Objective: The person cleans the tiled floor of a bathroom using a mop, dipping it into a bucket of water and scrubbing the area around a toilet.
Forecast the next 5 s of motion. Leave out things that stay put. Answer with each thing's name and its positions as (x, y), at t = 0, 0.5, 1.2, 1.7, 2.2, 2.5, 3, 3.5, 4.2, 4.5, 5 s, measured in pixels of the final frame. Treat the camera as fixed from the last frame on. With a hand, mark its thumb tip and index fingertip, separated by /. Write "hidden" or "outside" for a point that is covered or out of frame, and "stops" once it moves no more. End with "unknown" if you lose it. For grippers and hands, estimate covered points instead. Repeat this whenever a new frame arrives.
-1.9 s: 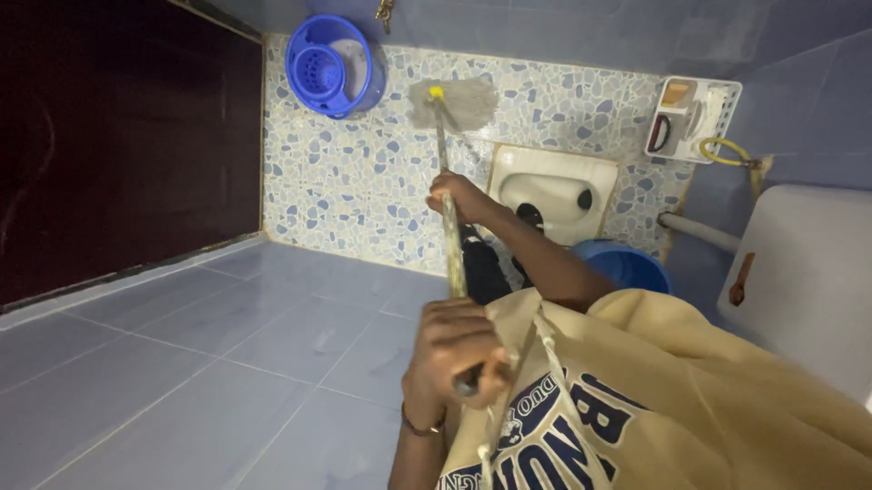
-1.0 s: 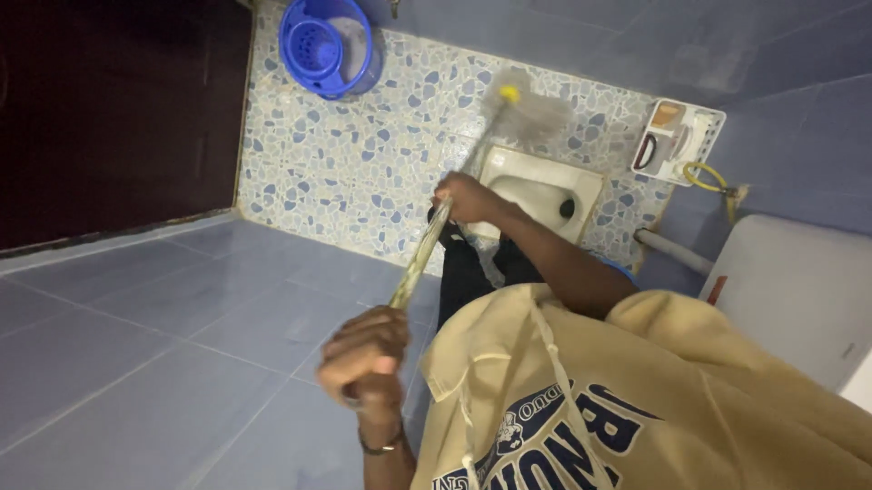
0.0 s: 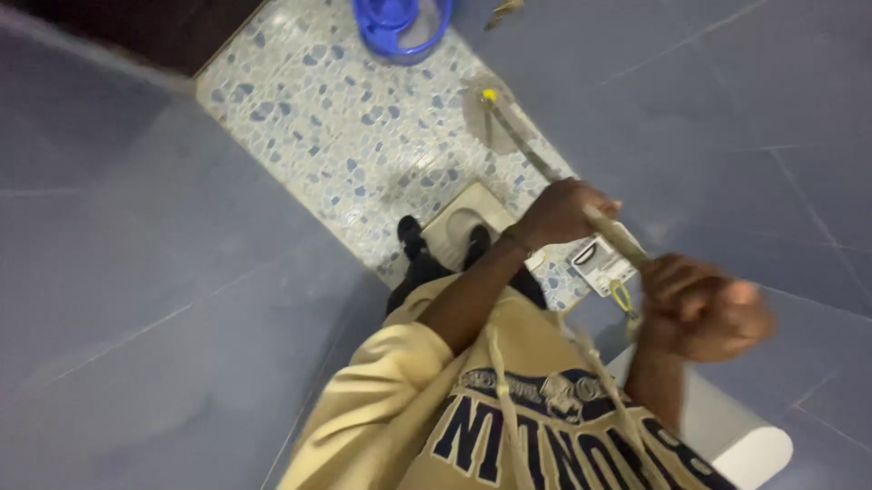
long-handled string mop: (559, 181) (589, 159) (711, 132) (604, 200) (582, 224) (586, 187) (534, 248) (589, 178) (573, 224) (594, 186) (521, 243)
left hand: (612, 215)/(606, 213) (631, 139)/(631, 124) (672, 136)/(664, 142) (587, 208)/(588, 197) (593, 198)/(585, 197) (589, 180)/(591, 175) (534, 235)/(533, 229) (593, 163)/(593, 163) (567, 206)/(567, 204) (594, 182)/(595, 177) (523, 236)/(518, 233)
right hand: (729, 311)/(710, 310) (854, 38)/(837, 98) outside outside (723, 323)/(751, 359) (853, 203)/(828, 207) (733, 226)/(745, 264) (823, 157)/(799, 196) (782, 257)/(786, 291) (857, 168)/(831, 198) (712, 197)/(717, 235)

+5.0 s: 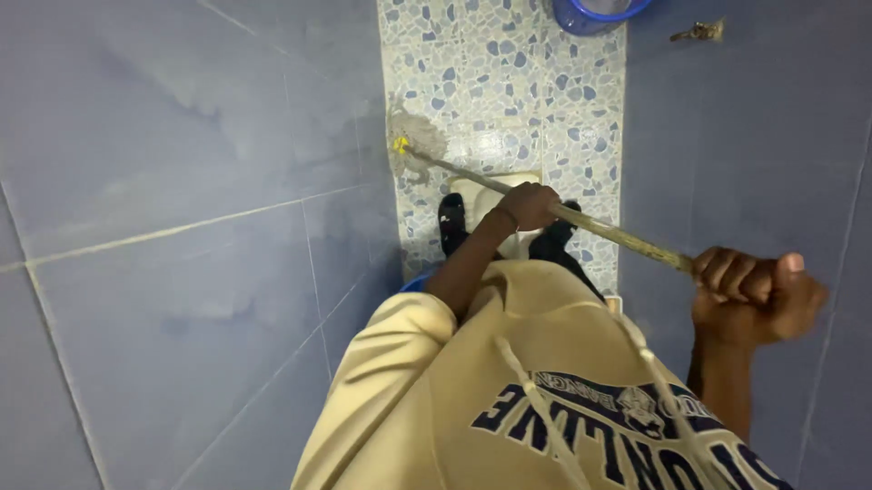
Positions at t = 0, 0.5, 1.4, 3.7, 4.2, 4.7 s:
long-handled string mop: (559, 211) (649, 213) (587, 227) (501, 190) (476, 173) (514, 223)
left hand: (554, 218)/(550, 213) (654, 212)/(644, 207) (582, 230)/(589, 226) (508, 189)/(500, 185) (492, 156)/(484, 168) (524, 224)/(528, 214)
right hand: (791, 261)/(757, 303) (749, 346)/(717, 362) (828, 332)/(792, 376) (573, 311)/(594, 324) (610, 229)/(610, 271) (679, 331)/(665, 362)

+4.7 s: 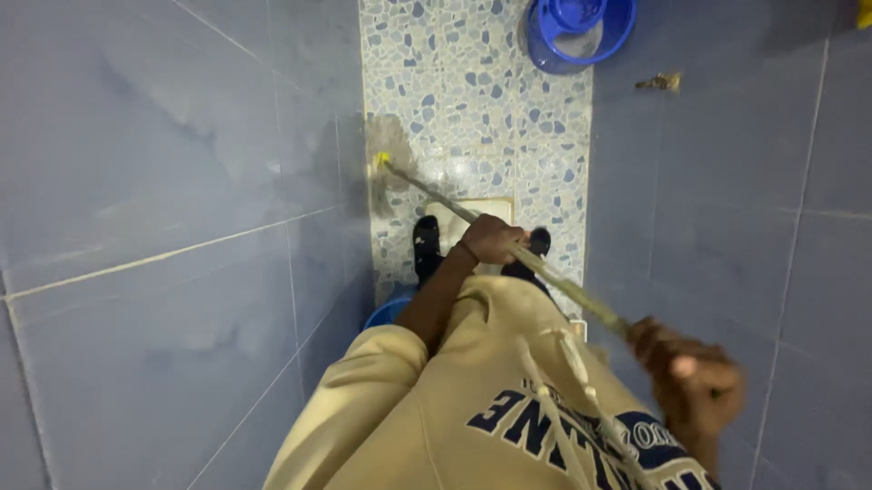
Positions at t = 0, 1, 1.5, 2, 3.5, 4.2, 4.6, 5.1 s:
long-handled string mop: (515, 250) (531, 251) (497, 204) (510, 247) (483, 192) (464, 187) (485, 187) (487, 203)
left hand: (516, 251)/(521, 242) (533, 252)/(534, 243) (497, 193)/(492, 195) (511, 237)/(511, 232) (472, 159)/(484, 166) (474, 158)/(476, 165) (498, 172)/(490, 169) (488, 179)/(493, 183)
right hand: (686, 364)/(668, 392) (734, 352)/(712, 387) (641, 292)/(628, 319) (707, 315)/(689, 352) (583, 295)/(573, 260) (550, 297)/(549, 273) (604, 317)/(595, 271) (575, 327)/(577, 300)

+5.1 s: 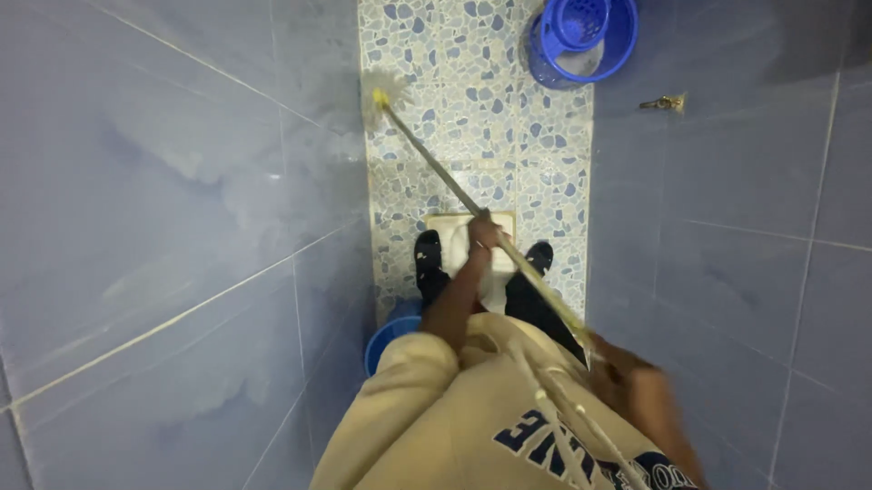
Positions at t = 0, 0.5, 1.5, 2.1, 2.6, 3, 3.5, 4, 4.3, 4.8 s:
long-handled string mop: (495, 233) (510, 222) (492, 216) (478, 266) (613, 249) (671, 257) (543, 239) (613, 208) (592, 207) (563, 227)
left hand: (494, 206)/(499, 209) (499, 200)/(505, 218) (487, 199)/(487, 212) (480, 246)/(457, 226) (600, 228)/(588, 228) (638, 251)/(639, 240) (510, 228)/(507, 221) (584, 196)/(575, 195) (568, 200)/(553, 200) (533, 225)/(533, 224)
right hand: (590, 367)/(591, 337) (637, 344)/(618, 304) (633, 345)/(629, 335) (586, 393)/(587, 405) (629, 397)/(640, 402) outside/(838, 432) (690, 345)/(679, 363) (699, 338)/(696, 336) (772, 308)/(735, 347) (727, 345)/(688, 378)

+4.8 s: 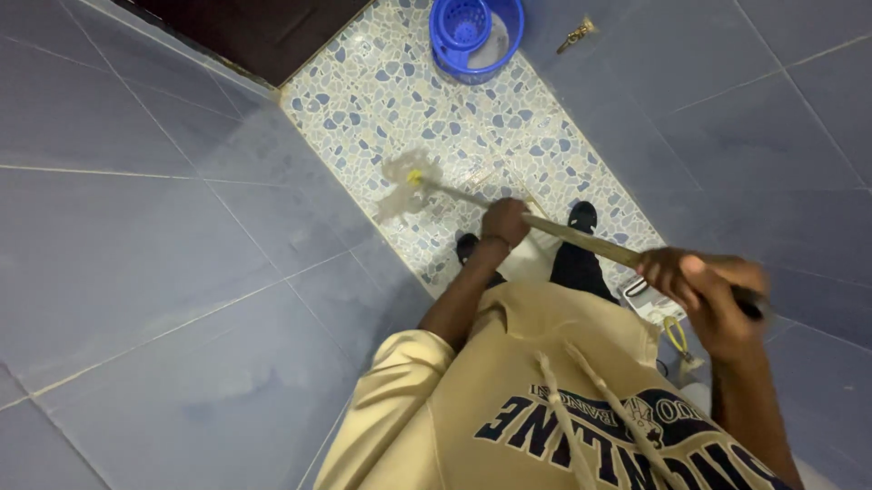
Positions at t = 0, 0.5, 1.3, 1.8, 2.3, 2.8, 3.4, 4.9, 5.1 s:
long-handled string mop: (534, 222) (512, 210) (549, 216) (554, 228) (518, 199) (600, 230) (425, 241) (402, 246) (381, 253)
left hand: (525, 220)/(526, 217) (508, 211)/(502, 204) (544, 218)/(543, 214) (550, 230)/(547, 228) (503, 193)/(502, 195) (575, 218)/(571, 223) (464, 270)/(463, 272) (456, 345)/(457, 364) (457, 316)/(455, 321)
right hand: (692, 269)/(687, 310) (656, 283)/(648, 294) (736, 270)/(721, 272) (724, 261)/(713, 278) (664, 252)/(658, 277) (809, 297)/(799, 317) (484, 256)/(468, 219) (403, 242)/(408, 236) (376, 254)/(382, 247)

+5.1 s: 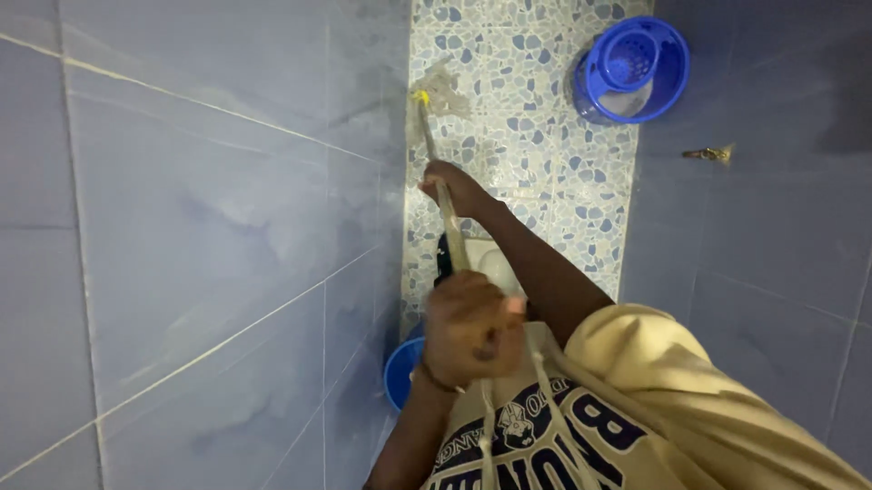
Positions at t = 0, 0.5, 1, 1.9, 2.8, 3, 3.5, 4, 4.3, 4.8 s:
long-handled string mop: (444, 200) (473, 198) (424, 200) (536, 202) (564, 218) (551, 246) (574, 285) (624, 289) (623, 293) (613, 264)
left hand: (506, 318)/(499, 321) (369, 254)/(377, 268) (436, 323)/(430, 336) (557, 297)/(544, 314) (599, 329)/(578, 344) (590, 309)/(570, 350) (668, 460)/(614, 456) outside outside (712, 453)/(724, 458)
right hand: (420, 192)/(428, 190) (482, 203)/(473, 192) (418, 197)/(430, 197) (519, 182)/(530, 188) (530, 197)/(542, 203) (529, 225)/(530, 225) (543, 249)/(549, 256) (585, 233)/(582, 242) (570, 235)/(578, 255) (567, 207)/(573, 222)

